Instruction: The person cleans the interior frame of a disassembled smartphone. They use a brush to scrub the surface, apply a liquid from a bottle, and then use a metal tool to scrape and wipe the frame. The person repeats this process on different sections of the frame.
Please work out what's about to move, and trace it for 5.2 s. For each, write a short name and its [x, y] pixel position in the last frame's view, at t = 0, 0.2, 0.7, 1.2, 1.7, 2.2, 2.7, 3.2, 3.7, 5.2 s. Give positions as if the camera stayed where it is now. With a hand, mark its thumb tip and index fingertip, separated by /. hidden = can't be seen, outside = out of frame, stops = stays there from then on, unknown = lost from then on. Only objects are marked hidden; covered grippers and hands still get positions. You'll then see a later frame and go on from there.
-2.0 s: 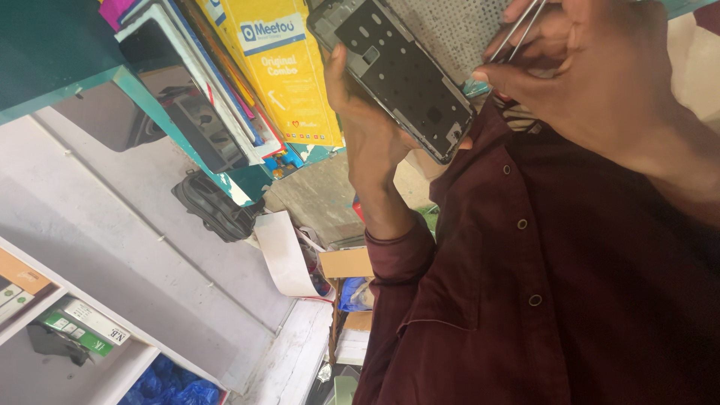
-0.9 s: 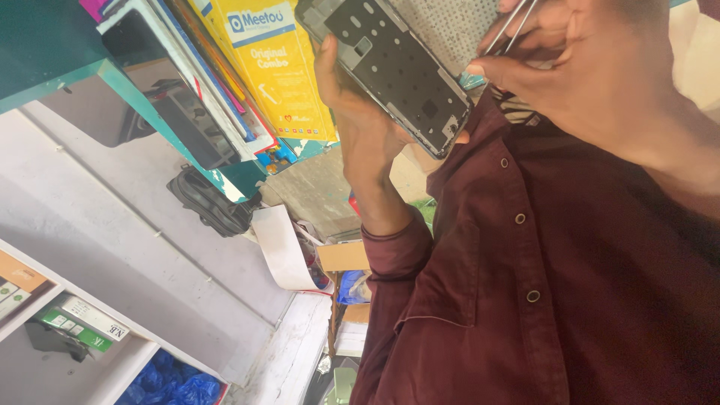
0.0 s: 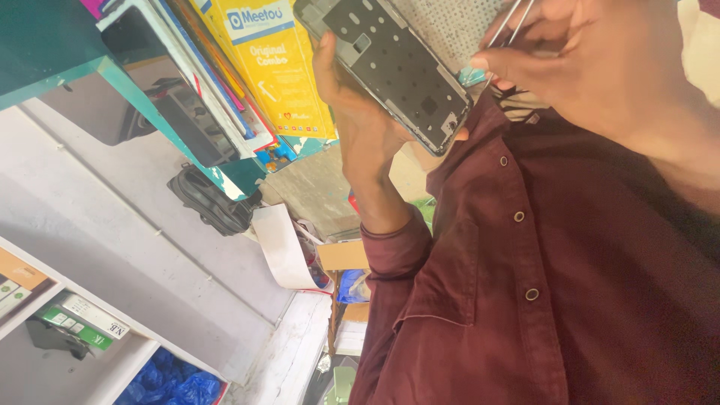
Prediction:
disassembled smartphone frame: [384, 65] [375, 63] [346, 142] [345, 184] [346, 201] [347, 184] [352, 165] [346, 204] [342, 217] [321, 248]
metal tweezers: [515, 16] [513, 6] outside stops
green and black toothbrush: hidden hidden hidden hidden [464, 150] [490, 197] [517, 197] [483, 188] [469, 204] [481, 212]
left hand: [465, 125]/[323, 42] [451, 108]/[305, 52] [264, 140]/[261, 66] [246, 156]/[270, 69] [263, 187]/[287, 89] [267, 177]/[285, 113] [268, 143]/[290, 87] [375, 261]/[290, 167] [429, 299]/[283, 221] [345, 329]/[269, 189]
right hand: [485, 61]/[492, 49] [489, 25]/[494, 30] unknown

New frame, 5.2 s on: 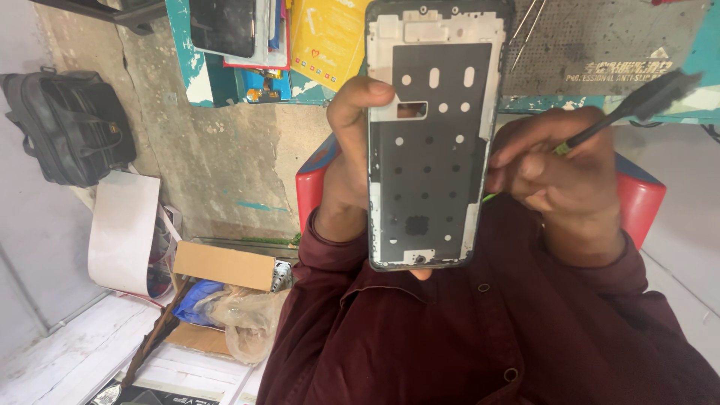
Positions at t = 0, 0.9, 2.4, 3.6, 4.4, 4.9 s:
disassembled smartphone frame: [432, 135] [429, 98] [408, 92] [417, 73] stops
green and black toothbrush: [565, 147] [540, 172] [420, 184] [419, 166] [461, 219] [474, 202]
left hand: [401, 229]/[403, 69] [402, 90]/[427, 11] [313, 189]/[398, 33] [327, 184]/[400, 34] [342, 186]/[399, 37] [347, 186]/[398, 34]
right hand: [536, 167]/[508, 161] [465, 169]/[500, 149] [416, 190]/[414, 170] [412, 174]/[410, 145] [408, 170]/[410, 168] [410, 169]/[449, 159]

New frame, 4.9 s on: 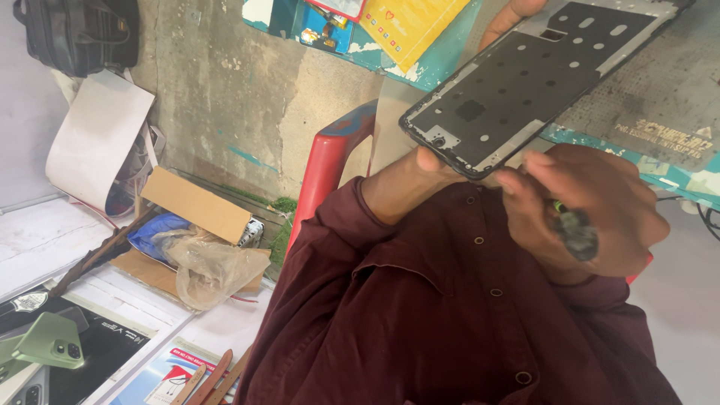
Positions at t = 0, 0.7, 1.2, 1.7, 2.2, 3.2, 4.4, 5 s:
disassembled smartphone frame: [534, 77] [528, 78] [522, 68] [474, 68] [426, 68] [540, 111] [495, 119] [553, 120]
green and black toothbrush: [562, 216] [566, 217] [567, 206] [578, 174] [628, 159] [664, 59] [631, 177] [617, 166]
right hand: [499, 163]/[557, 165] [511, 162]/[544, 159] [518, 191]/[531, 177] [574, 162]/[554, 162] [590, 130]/[632, 53] [651, 66]/[676, 51] [583, 174]/[579, 166] [575, 162]/[582, 139]

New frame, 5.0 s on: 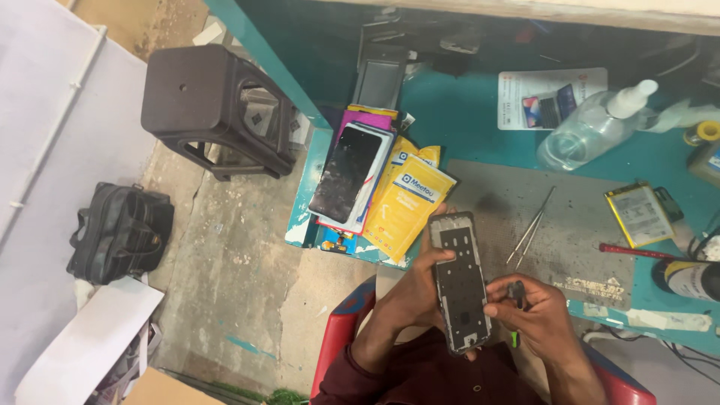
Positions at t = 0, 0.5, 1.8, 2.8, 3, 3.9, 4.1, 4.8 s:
disassembled smartphone frame: [459, 281] [458, 275] [446, 271] [456, 306] [451, 297] [469, 280] [479, 285] [491, 305]
green and black toothbrush: [516, 306] [515, 308] [552, 227] [544, 242] stops
dark open bottle: [691, 278] [691, 278] [691, 278] [691, 278] [691, 278] [691, 278] [691, 278] [667, 285]
left hand: [473, 332]/[451, 250] [472, 325]/[449, 244] [464, 340]/[433, 239] [477, 384]/[442, 278] [478, 377]/[446, 275] [496, 357]/[465, 258] [501, 361]/[477, 265] [489, 394]/[494, 292]
right hand: [491, 306]/[490, 289] [491, 307]/[488, 291] [554, 241]/[572, 219] outside outside outside [711, 346]/outside [624, 278]/[695, 286]

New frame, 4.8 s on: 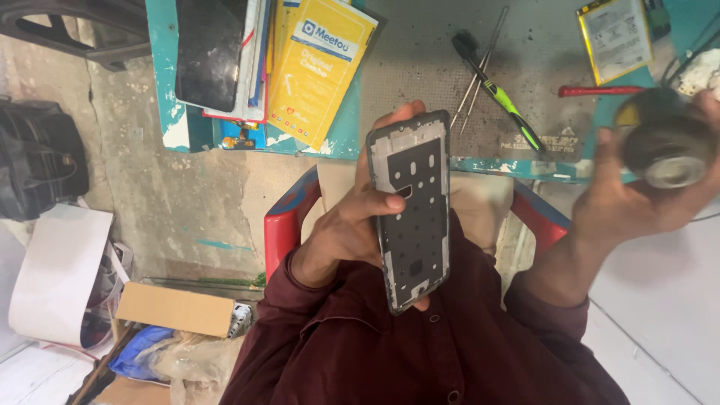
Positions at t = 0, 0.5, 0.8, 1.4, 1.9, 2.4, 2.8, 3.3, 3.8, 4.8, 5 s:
disassembled smartphone frame: [411, 208] [410, 239] [414, 240] [417, 237] [420, 233] [426, 230] [425, 230] [423, 228] [420, 222] [422, 237] [418, 236]
dark open bottle: [664, 135] [589, 102] [595, 112] [594, 111] [592, 112] [596, 117] [596, 123] [590, 130] [588, 143] [587, 153] [585, 153]
left hand: [419, 304]/[398, 200] [407, 333]/[391, 241] [414, 332]/[397, 243] [416, 333]/[403, 245] [419, 328]/[412, 245] [423, 326]/[420, 246] [423, 331]/[421, 246] [421, 328]/[415, 245] [426, 318]/[413, 235] [428, 314]/[413, 233] [426, 313]/[407, 231]
right hand: [606, 126]/[705, 124] [513, 103]/[572, 101] [522, 115]/[560, 118] [521, 115]/[550, 126] [526, 118]/[549, 131] [545, 119]/[552, 132] [547, 122]/[547, 140] [533, 135]/[541, 150] [519, 145]/[533, 168] [562, 167]/[518, 167] [559, 159]/[514, 167]

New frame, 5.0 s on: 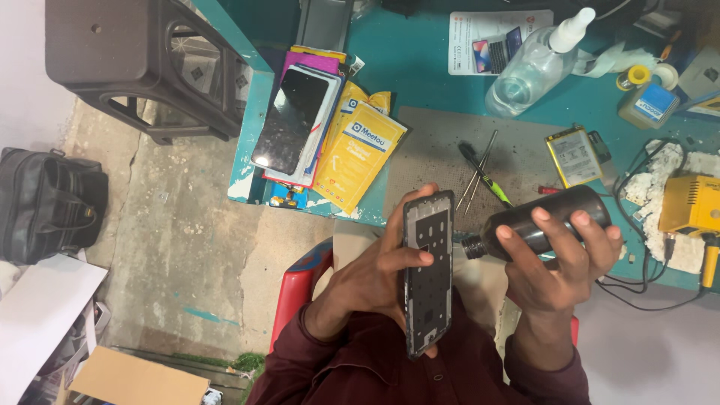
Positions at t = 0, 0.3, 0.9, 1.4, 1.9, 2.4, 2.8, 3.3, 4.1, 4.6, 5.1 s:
disassembled smartphone frame: [428, 272] [424, 267] [414, 245] [413, 236] [414, 238] [413, 237] [413, 235] [417, 242] [411, 241] [404, 229] [407, 229]
dark open bottle: [541, 223] [538, 222] [527, 206] [519, 211] [523, 208] [523, 207] [522, 209] [525, 214] [521, 220] stops
left hand: [426, 353]/[426, 255] [422, 348]/[423, 250] [426, 332]/[412, 219] [432, 322]/[411, 211] [428, 329]/[413, 218] [427, 326]/[414, 216] [429, 323]/[414, 213] [429, 325]/[412, 217] [425, 324]/[404, 215] [426, 313]/[402, 206] [426, 310]/[404, 202]
right hand: [526, 235]/[494, 236] [522, 231]/[496, 237] [507, 209]/[498, 210] [498, 223]/[487, 221] [503, 220]/[488, 217] [498, 222]/[486, 218] [499, 222]/[482, 221] [508, 226]/[482, 228] [507, 229]/[478, 233] [499, 232]/[476, 233] [501, 236]/[479, 238]

